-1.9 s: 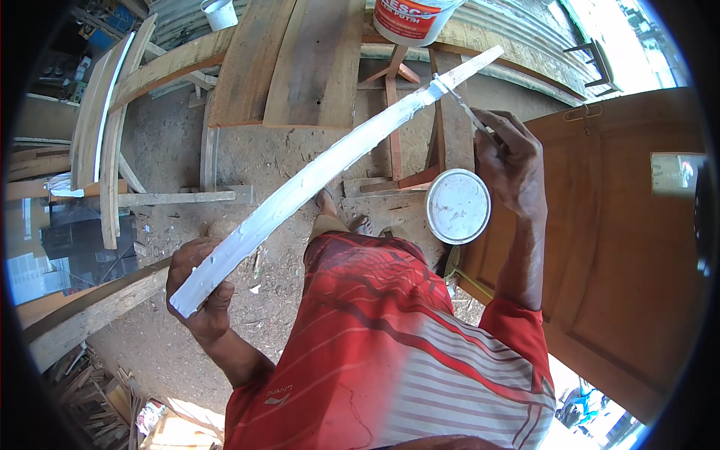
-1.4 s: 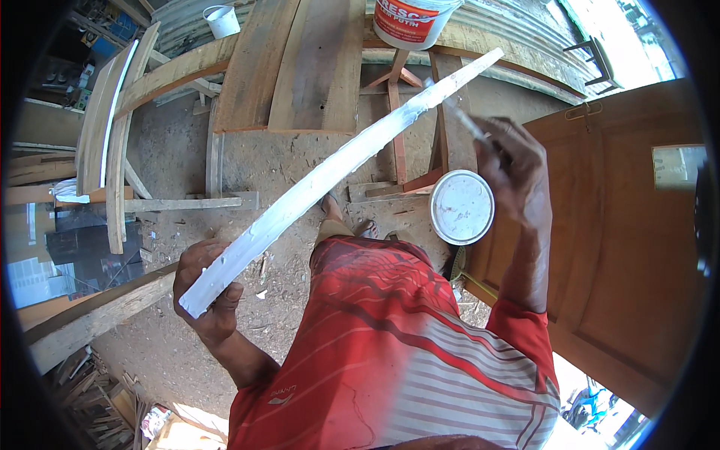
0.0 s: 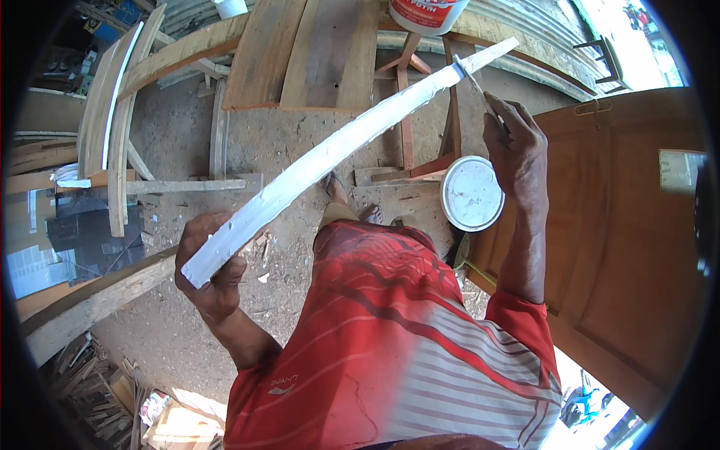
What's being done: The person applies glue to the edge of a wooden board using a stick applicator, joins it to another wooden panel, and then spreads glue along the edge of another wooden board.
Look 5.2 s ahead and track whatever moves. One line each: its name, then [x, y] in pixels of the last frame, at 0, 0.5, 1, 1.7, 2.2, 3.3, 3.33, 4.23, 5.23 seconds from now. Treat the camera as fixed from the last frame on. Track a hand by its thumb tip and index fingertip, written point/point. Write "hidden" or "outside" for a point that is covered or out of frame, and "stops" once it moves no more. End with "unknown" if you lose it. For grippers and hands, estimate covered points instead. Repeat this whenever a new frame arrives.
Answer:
long wooden board with glued edge: [333, 150] [333, 152] [331, 157] [332, 159] [335, 158] [336, 151] [337, 150] [342, 141] [369, 130]
thin stick applicator: [478, 88] [426, 111] [366, 173] [364, 172] [456, 96] [486, 75] [487, 75] [448, 94] outside
right hand: [496, 123]/[492, 97] [461, 149]/[451, 115] [422, 195]/[404, 156] [414, 207]/[390, 181] [475, 143]/[467, 110] [500, 110]/[494, 90] [501, 111]/[496, 90] [477, 131]/[470, 105] outside

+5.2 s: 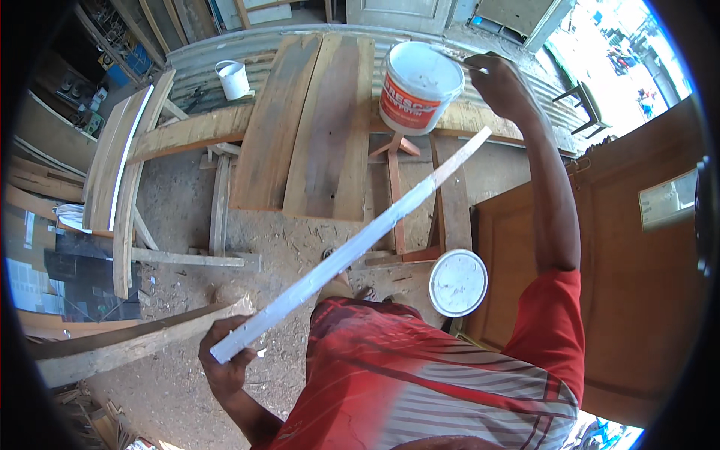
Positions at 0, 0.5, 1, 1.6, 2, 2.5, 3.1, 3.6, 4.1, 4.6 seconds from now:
long wooden board with glued edge: [362, 242] [358, 242] [353, 240] [349, 243] stops
thin stick applicator: [459, 60] [442, 69] [430, 76] [487, 101] [482, 168] [472, 174] [457, 186] [449, 202] [464, 185] [466, 186]
left hand: [259, 351]/[240, 322] [261, 341]/[240, 315] [257, 340]/[238, 311] [246, 337]/[233, 313] [250, 344]/[234, 316] stops
right hand: [475, 74]/[469, 64] [444, 90]/[441, 85] [433, 73]/[439, 77] [504, 114]/[494, 117] [495, 183]/[488, 178] [487, 198]/[482, 185] [477, 209]/[472, 194] [469, 219]/[464, 203] [476, 208]/[472, 193] [475, 213]/[471, 198]

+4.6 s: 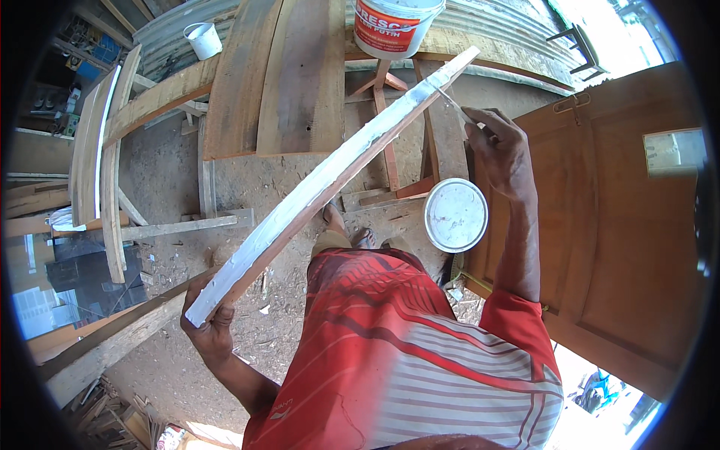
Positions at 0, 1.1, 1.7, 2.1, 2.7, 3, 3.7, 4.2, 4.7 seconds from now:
long wooden board with glued edge: [326, 179] [322, 175] [322, 175] [316, 180] [312, 183] [307, 185] [305, 187] [318, 178] [319, 176]
thin stick applicator: [454, 105] [462, 92] [477, 73] [468, 84] [475, 79] [472, 84] [456, 106] [484, 71] [471, 86]
left hand: [229, 306]/[219, 281] [228, 303]/[211, 279] [227, 303]/[208, 277] [225, 305]/[204, 273] [222, 301]/[203, 275] [221, 301]/[201, 274] [219, 304]/[197, 274] [220, 306]/[195, 275] [214, 309]/[199, 281]
right hand: [467, 134]/[461, 118] [478, 112]/[472, 104] [488, 96]/[485, 83] [482, 100]/[477, 88] [487, 95]/[486, 85] [482, 106]/[476, 94] [471, 120]/[467, 107] [491, 89]/[490, 84] [470, 107]/[468, 100]

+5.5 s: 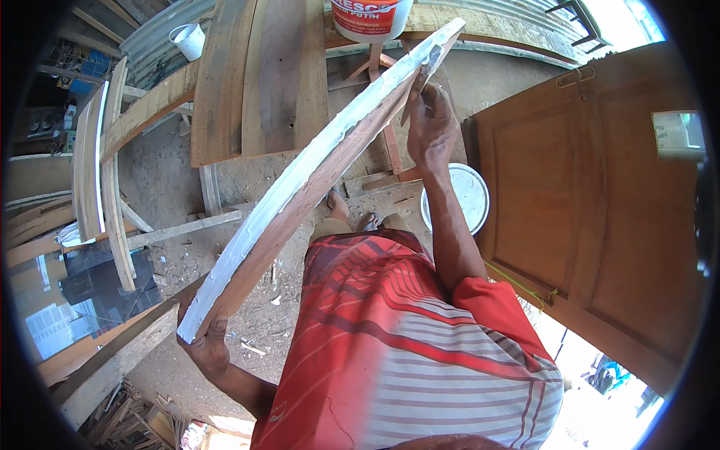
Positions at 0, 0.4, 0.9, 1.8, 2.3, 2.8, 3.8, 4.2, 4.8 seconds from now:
long wooden board with glued edge: [311, 171] [312, 172] [312, 178] [314, 176] [313, 174] [312, 173] [309, 176] [315, 163] [270, 234]
thin stick applicator: [425, 73] [465, 57] [465, 32] [469, 49] [477, 43] [478, 40] [463, 51] [454, 56] hidden
left hand: [222, 319]/[196, 292] [222, 322]/[200, 295] [223, 318]/[204, 291] [220, 316]/[200, 289] [217, 315]/[197, 288] [217, 311]/[198, 287] [218, 315]/[200, 291] [214, 309]/[195, 284] [253, 289]/[230, 269]
right hand: [415, 95]/[418, 88] [458, 83]/[459, 72] [472, 54]/[473, 38] [487, 66]/[481, 52] [490, 68]/[483, 52] [492, 59]/[488, 45] [474, 78]/[473, 64] [445, 84]/[455, 65] [484, 60]/[483, 48]

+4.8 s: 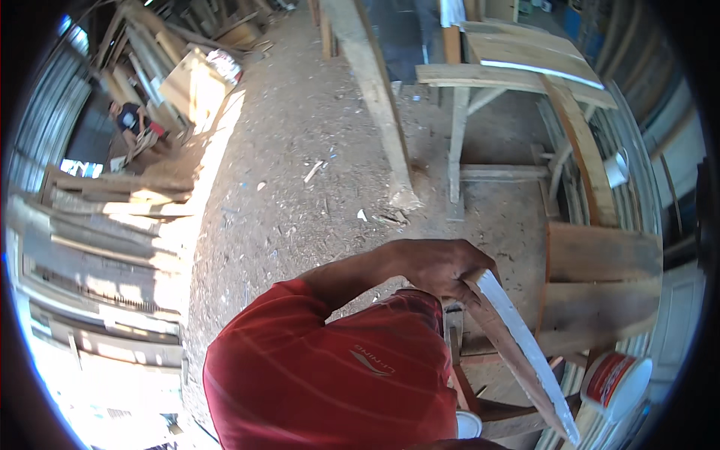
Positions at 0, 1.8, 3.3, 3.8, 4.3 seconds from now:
long wooden board with glued edge: [520, 349] [485, 334] [484, 338] [483, 331] [482, 332]
left hand: [472, 310]/[490, 286] [455, 318]/[473, 290] [446, 322]/[470, 295] [454, 318]/[470, 293] [440, 328]/[470, 296]
right hand: outside [614, 410]/[620, 404] [615, 405]/[619, 401] unknown

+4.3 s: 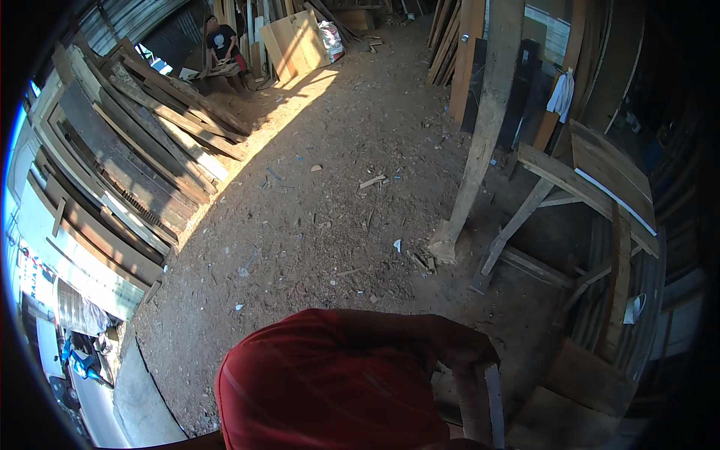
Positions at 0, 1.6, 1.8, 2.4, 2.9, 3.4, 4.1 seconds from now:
long wooden board with glued edge: [485, 409] [501, 433] [497, 435] stops
left hand: [454, 393]/[489, 377] [490, 359]/[507, 349] [493, 358]/[508, 348] [491, 353]/[506, 345] [490, 354]/[507, 344] [492, 353]/[507, 342] [493, 350]/[507, 338]

